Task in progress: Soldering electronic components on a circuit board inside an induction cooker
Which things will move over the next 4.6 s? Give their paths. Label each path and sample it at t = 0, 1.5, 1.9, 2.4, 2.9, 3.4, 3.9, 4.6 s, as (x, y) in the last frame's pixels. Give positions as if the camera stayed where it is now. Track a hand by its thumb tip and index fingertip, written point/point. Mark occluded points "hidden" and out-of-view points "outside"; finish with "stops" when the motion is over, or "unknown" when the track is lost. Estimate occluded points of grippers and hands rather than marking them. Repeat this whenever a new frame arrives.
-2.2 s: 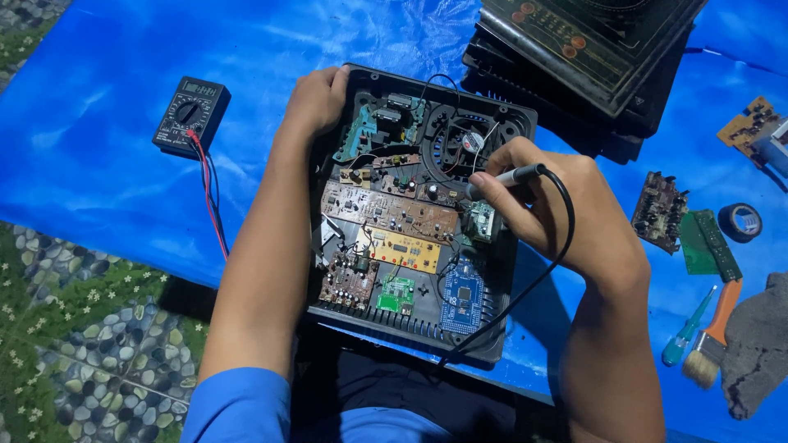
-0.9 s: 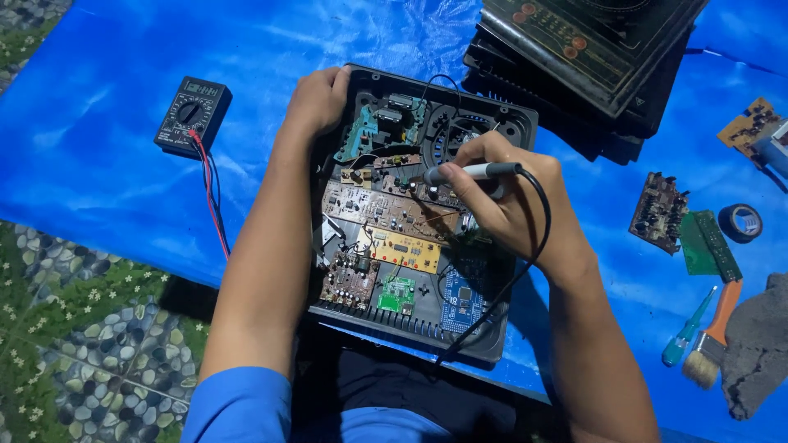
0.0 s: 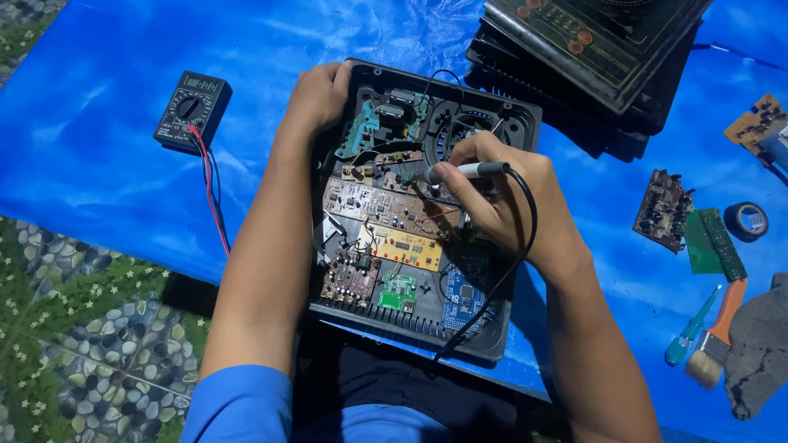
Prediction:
grey soldering iron with black cord: (465, 170) (463, 169) (450, 176) (450, 174) (462, 166) stops

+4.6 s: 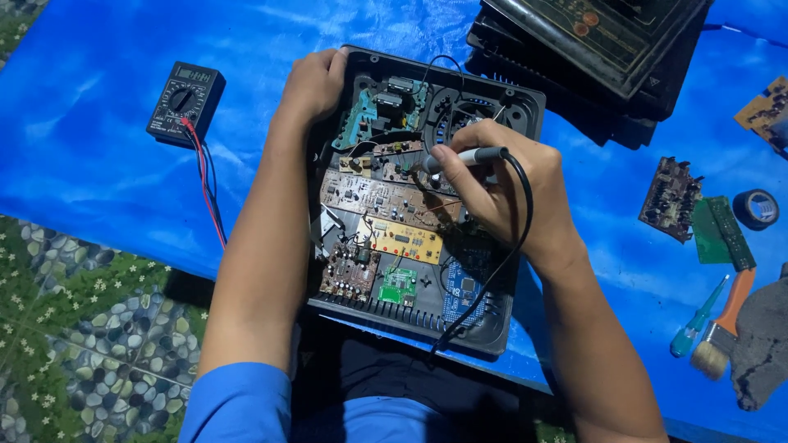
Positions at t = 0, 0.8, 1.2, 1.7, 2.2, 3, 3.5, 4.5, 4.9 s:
grey soldering iron with black cord: (461, 159) (462, 166) (466, 170) (472, 177) (463, 180) (462, 176) (460, 178) stops
left hand: (340, 52)/(338, 77) (341, 58)/(342, 77) (339, 57)/(343, 71) (338, 55)/(342, 67) (338, 58)/(342, 72) (338, 50)/(342, 62) stops
right hand: (437, 154)/(452, 153) (438, 155)/(452, 163) (447, 163)/(458, 169) (451, 171)/(461, 176) (447, 172)/(455, 178) (442, 169)/(453, 176) (439, 173)/(450, 177) stops

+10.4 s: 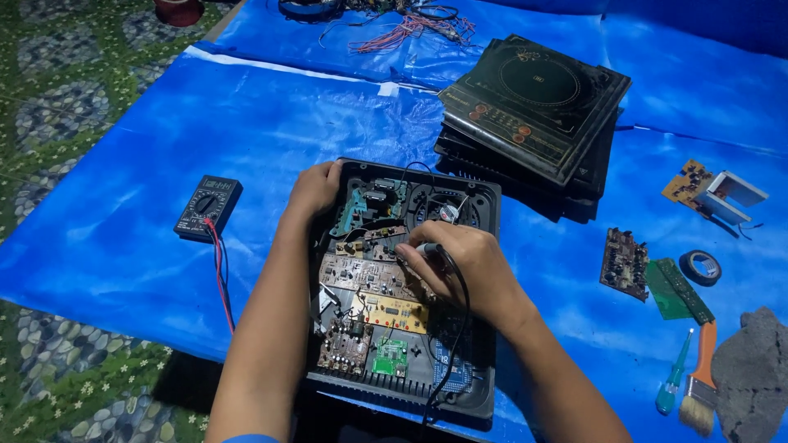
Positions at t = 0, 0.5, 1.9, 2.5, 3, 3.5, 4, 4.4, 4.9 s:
grey soldering iron with black cord: (420, 250) (420, 250) (423, 247) (426, 244) (417, 237) (413, 234) (411, 236) stops
right hand: (405, 247)/(412, 249) (405, 247)/(412, 249) (409, 243)/(418, 245) (410, 238)/(416, 241) (402, 230)/(410, 234) (403, 230)/(411, 232) (398, 232)/(406, 233) stops

